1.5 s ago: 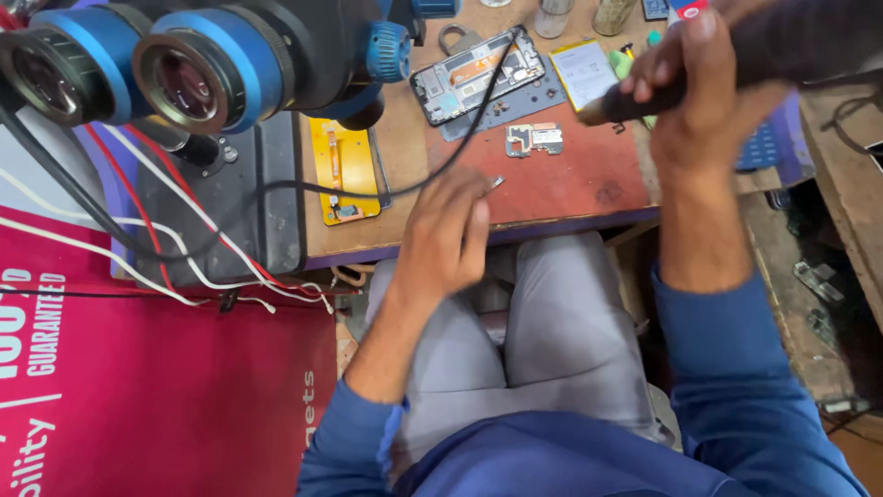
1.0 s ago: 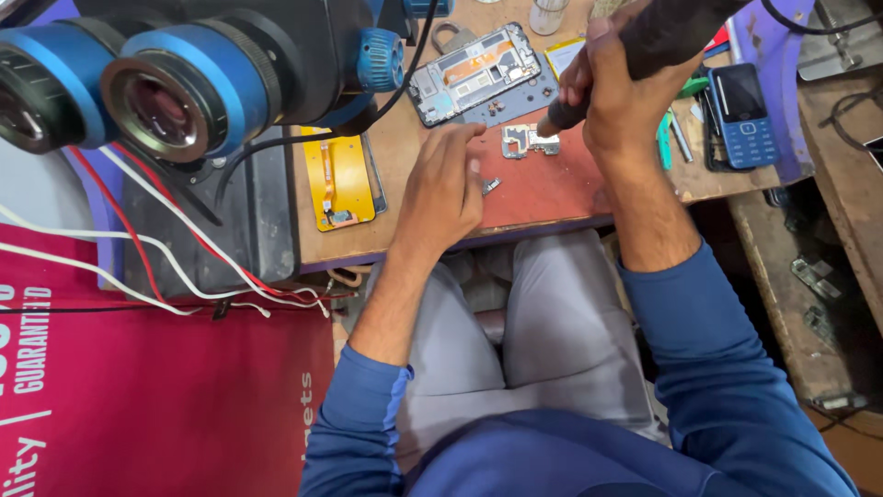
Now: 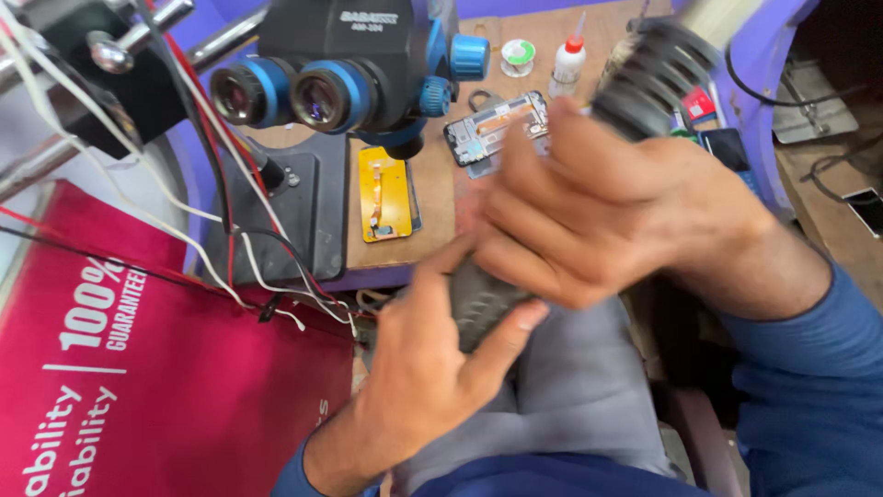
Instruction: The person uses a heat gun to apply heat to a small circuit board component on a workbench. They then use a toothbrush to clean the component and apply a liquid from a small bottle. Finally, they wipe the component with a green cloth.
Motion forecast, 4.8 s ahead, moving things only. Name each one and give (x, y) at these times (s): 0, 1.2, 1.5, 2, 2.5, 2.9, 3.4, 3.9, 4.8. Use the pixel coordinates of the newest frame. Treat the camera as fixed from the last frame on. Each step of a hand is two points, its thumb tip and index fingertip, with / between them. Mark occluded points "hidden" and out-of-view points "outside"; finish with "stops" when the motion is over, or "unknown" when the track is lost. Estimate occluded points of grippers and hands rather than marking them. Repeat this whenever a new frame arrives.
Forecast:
phone motherboard: (533, 200) (533, 200) (533, 200) (533, 200) (533, 200) (533, 200) (526, 252) (511, 262) (517, 259)
small dark circuit board: (496, 235) (496, 235) (496, 235) (496, 235) (496, 235) (496, 235) (476, 269) hidden hidden
left hand: (538, 313)/(468, 228) (231, 82)/(186, 62) (243, 134)/(211, 116) (299, 294)/(287, 272) (424, 310)/(423, 299) (490, 281)/(480, 257) (482, 281)/(478, 260) (505, 290)/(491, 250) (513, 297)/(488, 244)
right hand: (510, 189)/(511, 206) (617, 312)/(684, 273) (616, 320)/(675, 278) (600, 300)/(642, 259) (598, 284)/(610, 263) (578, 304)/(585, 277) (536, 279)/(534, 243) (514, 290)/(526, 249) (527, 284)/(529, 251)

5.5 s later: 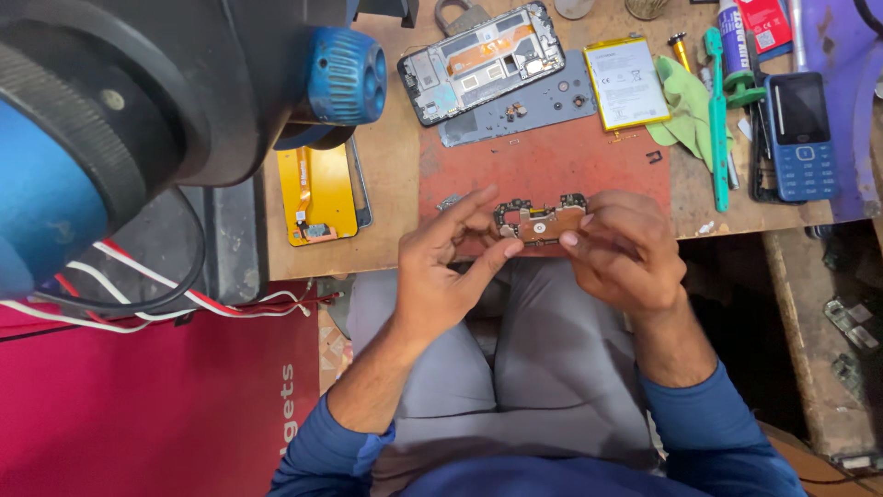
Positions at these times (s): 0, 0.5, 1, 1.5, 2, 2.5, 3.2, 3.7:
phone motherboard: (541, 221) (537, 209) (538, 196) (528, 197) (530, 189) (532, 187) (449, 191) (449, 191)
small dark circuit board: (448, 203) (448, 203) (445, 197) (427, 190) stops
left hand: (509, 247)/(490, 187) (502, 231)/(483, 196) (454, 200)/(446, 182) (474, 218)/(463, 166) (502, 241)/(500, 170) (535, 214)/(510, 162) (556, 195)/(549, 176) (551, 202)/(549, 187)
right hand: (564, 225)/(567, 235) (560, 217)/(567, 204) (576, 212)/(556, 192) (564, 181)/(566, 162) (519, 125)/(511, 107) (523, 126)/(538, 111) unknown

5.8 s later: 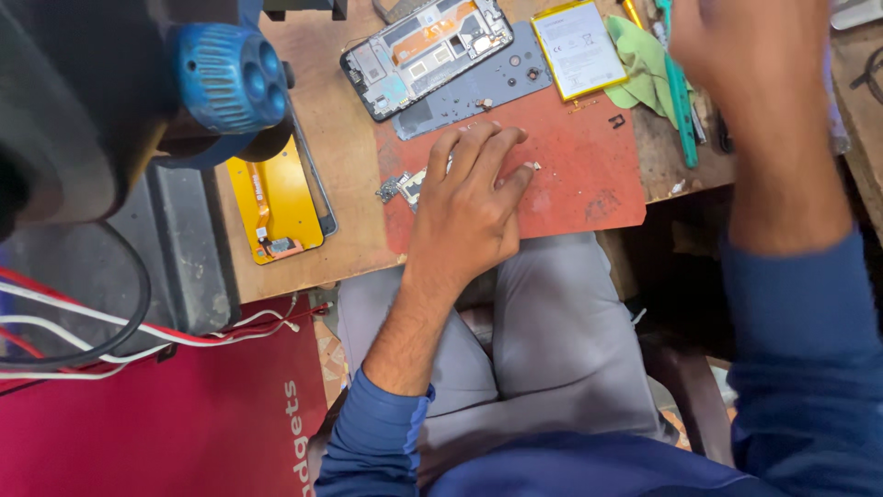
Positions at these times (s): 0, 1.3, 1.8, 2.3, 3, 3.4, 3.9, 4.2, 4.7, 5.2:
teal toothbrush: (679, 86) (601, 189) (575, 214) (564, 193) (564, 185) (564, 196) (647, 167) (635, 161) (616, 152) (592, 124)
tiny copper flex component: (534, 166) (535, 167) hidden hidden hidden hidden (522, 160) (514, 160) stops
left hand: (506, 195)/(524, 166) (511, 189)/(525, 168) (514, 187)/(523, 171) (510, 187)/(522, 167) (510, 185)/(524, 165) (508, 188)/(524, 164) (494, 183)/(514, 161) (502, 169)/(496, 156) (485, 93)/(482, 91) (497, 83)/(483, 77)

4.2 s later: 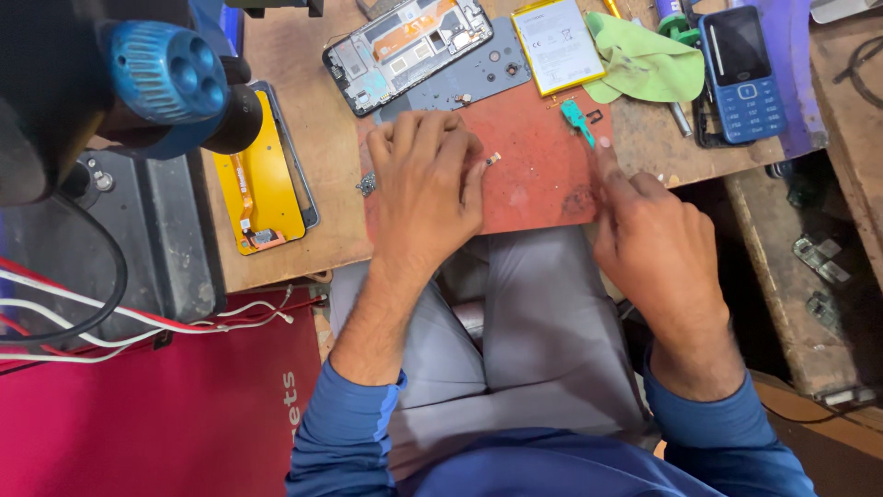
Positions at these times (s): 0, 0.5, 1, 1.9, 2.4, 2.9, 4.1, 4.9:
teal toothbrush: (606, 157) (585, 149) (564, 122) (570, 128) stops
small stained bottle with nozzle: hidden hidden hidden hidden hidden (623, 39) (613, 198) (613, 198)
tiny square camera module: (464, 99) hidden hidden (510, 176) (511, 179) hidden (523, 162) (524, 161)
left hand: (480, 167)/(473, 154) (466, 93)/(462, 91) (474, 83)/(460, 78) (509, 190)/(508, 171) (511, 191)/(513, 164) (503, 182)/(499, 163) (487, 185)/(510, 156) (487, 182)/(507, 158)
right hand: (605, 206)/(599, 143) (601, 203)/(576, 146) (602, 157)/(596, 128) (632, 135)/(631, 111) (617, 35)/(623, 1) (660, 49)/outside (596, 214)/(613, 164) (595, 215)/(615, 165)

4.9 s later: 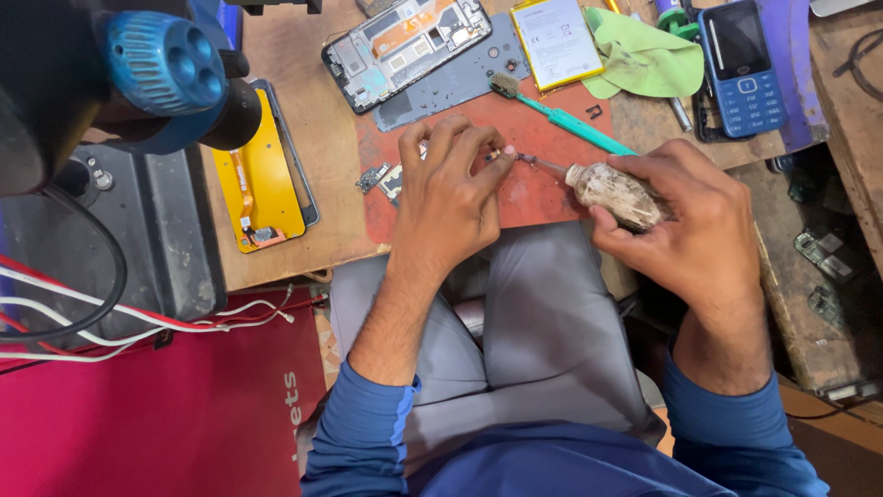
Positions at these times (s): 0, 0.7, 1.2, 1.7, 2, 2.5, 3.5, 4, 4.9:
teal toothbrush: (568, 123) (568, 123) (568, 123) (568, 123) (560, 112) (590, 147) (587, 176) (554, 186) (545, 187)
left hand: (488, 179)/(508, 154) (488, 178)/(509, 155) (497, 183)/(514, 163) (508, 177)/(516, 160) (514, 176)/(517, 165) (490, 192)/(512, 173) (514, 173)/(512, 161) (516, 170)/(503, 159) (513, 169)/(498, 161)

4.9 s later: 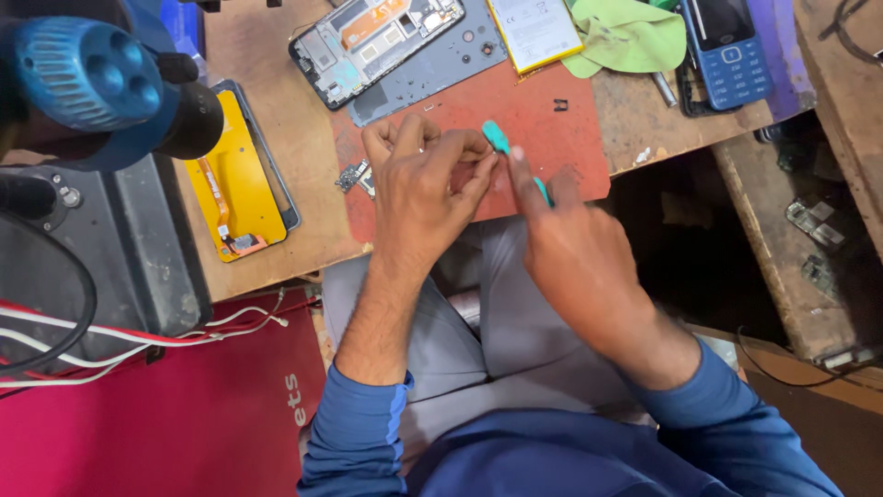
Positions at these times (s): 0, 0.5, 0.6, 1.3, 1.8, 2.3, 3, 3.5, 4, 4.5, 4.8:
phone motherboard: (368, 179) (368, 179) (368, 179) (368, 179) (395, 176) (395, 167) (391, 168) (398, 168) (413, 177) stops
teal toothbrush: (528, 174) (569, 210) (607, 160) (622, 55) stops
tiny square camera module: (499, 150) (500, 148) (501, 151) (478, 142) (499, 141) (485, 138) (489, 140) (491, 141) (488, 149) (491, 141) (491, 141)
left hand: (495, 156)/(479, 148) (497, 157)/(481, 148) (497, 156)/(482, 144) (480, 155)/(465, 126) (397, 177)/(394, 161) (398, 190)/(378, 150) (400, 182)/(369, 149) (394, 182)/(381, 161) (428, 199)/(413, 179) (421, 197)/(410, 171) (417, 197)/(406, 165)
right hand: (551, 229)/(526, 158) (593, 254)/(561, 189) (619, 209)/(591, 146) (494, 161)/(490, 136) (507, 140)/(504, 121) (502, 143)/(498, 127) (511, 153)/(518, 139) (506, 149)/(502, 130) (506, 151)/(501, 138) (562, 117)/(564, 92) (668, 40)/(664, 7)

